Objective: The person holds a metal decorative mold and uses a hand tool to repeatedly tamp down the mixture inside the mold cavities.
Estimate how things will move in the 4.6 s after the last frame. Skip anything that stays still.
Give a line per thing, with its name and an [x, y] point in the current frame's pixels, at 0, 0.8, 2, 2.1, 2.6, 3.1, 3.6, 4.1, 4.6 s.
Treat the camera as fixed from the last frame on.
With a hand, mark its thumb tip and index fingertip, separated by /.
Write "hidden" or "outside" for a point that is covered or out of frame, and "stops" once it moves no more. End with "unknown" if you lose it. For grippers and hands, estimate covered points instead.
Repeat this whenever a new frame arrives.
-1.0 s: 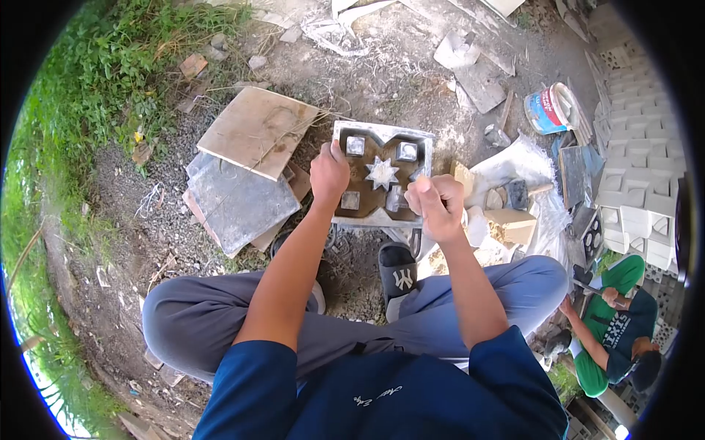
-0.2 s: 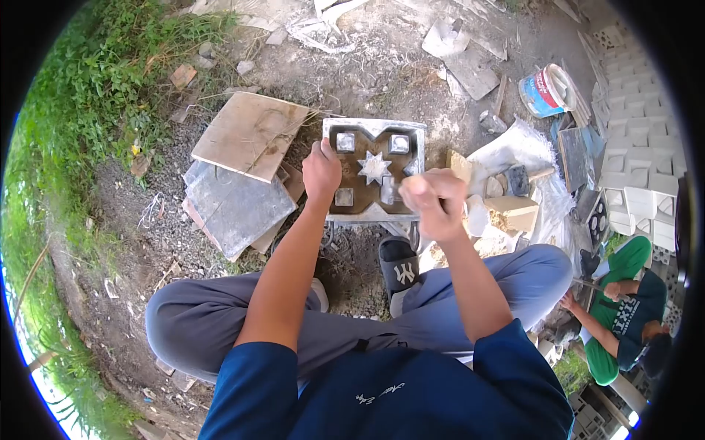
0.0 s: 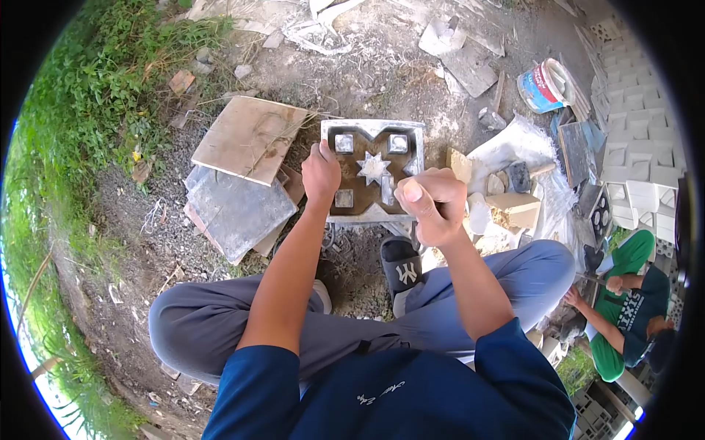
wooden-handled metal tamping tool: [400, 191] [387, 194] [381, 197] [376, 189] [376, 188] [376, 193] [379, 195] [380, 195] [393, 183]
right hand: [403, 182]/[420, 207] [381, 191]/[406, 211] [394, 190]/[412, 210] [378, 181]/[399, 201] [380, 177]/[406, 199] [379, 190]/[403, 208] [381, 189]/[401, 207] [384, 191]/[408, 207] [417, 152]/[412, 189]

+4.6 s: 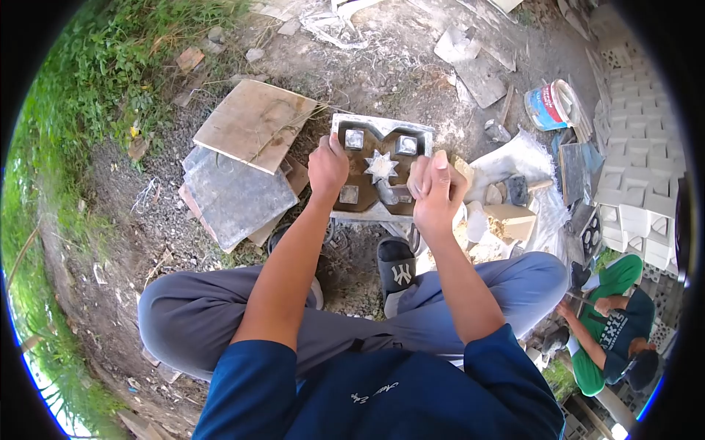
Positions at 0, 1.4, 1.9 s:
wooden-handled metal tamping tool: [411, 185] [360, 188] [358, 198]
right hand: [439, 157]/[427, 192] [351, 195]/[387, 201] [373, 206]/[388, 213]

